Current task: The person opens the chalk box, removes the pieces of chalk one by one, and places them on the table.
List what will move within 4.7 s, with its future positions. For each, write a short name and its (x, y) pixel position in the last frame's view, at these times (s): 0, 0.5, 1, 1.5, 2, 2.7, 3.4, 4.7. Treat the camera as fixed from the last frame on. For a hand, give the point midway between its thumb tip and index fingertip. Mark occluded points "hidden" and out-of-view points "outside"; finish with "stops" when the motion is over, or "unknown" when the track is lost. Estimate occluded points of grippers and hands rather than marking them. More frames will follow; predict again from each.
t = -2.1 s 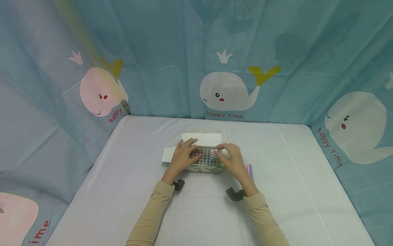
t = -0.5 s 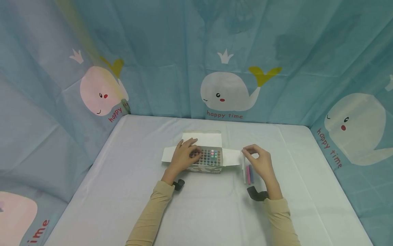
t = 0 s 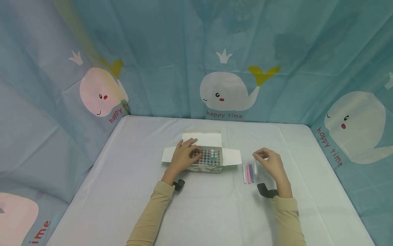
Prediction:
white chalk stick: (255, 166) (256, 173) stops
right hand: (252, 155) (252, 162) (252, 164) (251, 165) (247, 159) (231, 154) (211, 152) (209, 148)

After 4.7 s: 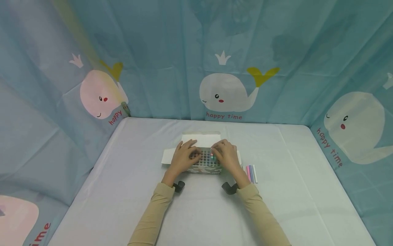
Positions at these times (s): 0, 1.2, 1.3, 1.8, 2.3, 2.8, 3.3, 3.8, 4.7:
white chalk stick: (212, 151) (220, 146) (223, 148) (236, 154) (244, 160) (256, 169) (259, 173) stops
right hand: (208, 150) (219, 143) (221, 143) (233, 145) (242, 153) (253, 159) (257, 165) (256, 166) (253, 160)

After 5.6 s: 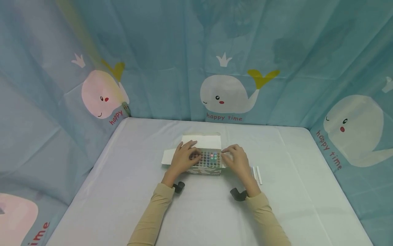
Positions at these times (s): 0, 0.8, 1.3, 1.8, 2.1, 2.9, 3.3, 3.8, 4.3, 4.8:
pink chalk stick: (212, 156) (212, 156) (212, 155) (212, 154) (212, 152) (221, 150) (226, 153) (236, 156) (249, 161) (257, 168)
right hand: (219, 154) (208, 155) (207, 156) (208, 155) (208, 151) (223, 146) (227, 146) (236, 149) (247, 153) (255, 158)

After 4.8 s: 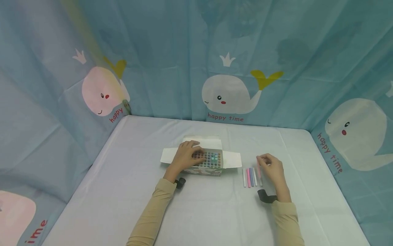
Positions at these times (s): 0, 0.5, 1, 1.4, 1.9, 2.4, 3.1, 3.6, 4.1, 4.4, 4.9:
pink chalk stick: (259, 169) (263, 175) stops
right hand: (256, 159) (261, 165) (261, 169) (260, 166) (247, 160) (225, 156) (209, 160) (210, 158) (211, 156) (213, 153) (219, 151)

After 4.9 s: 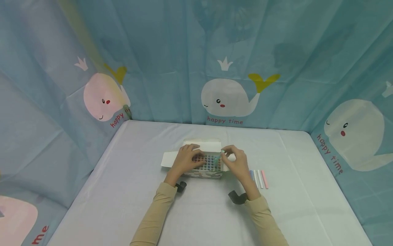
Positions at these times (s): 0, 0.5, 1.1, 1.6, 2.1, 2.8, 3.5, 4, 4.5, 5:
green chalk stick: (219, 158) (226, 159) (234, 160) (242, 163) (253, 167) (267, 175) (270, 180) stops
right hand: (219, 153) (224, 151) (232, 152) (240, 155) (252, 159) (264, 166) (266, 171) (265, 171) (252, 164) (231, 158)

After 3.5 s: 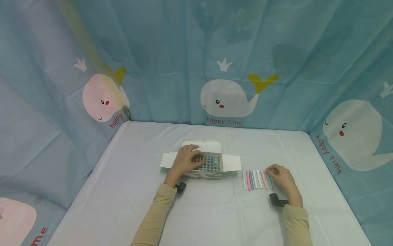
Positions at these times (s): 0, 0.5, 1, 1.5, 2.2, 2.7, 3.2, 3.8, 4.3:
blue chalk stick: (216, 159) (216, 159) (216, 159) (216, 159) (216, 159) (216, 157) (218, 154) (225, 150) (234, 150)
right hand: (265, 171) (264, 171) (252, 164) (231, 158) (214, 158) (213, 158) (216, 153) (225, 148) (233, 148)

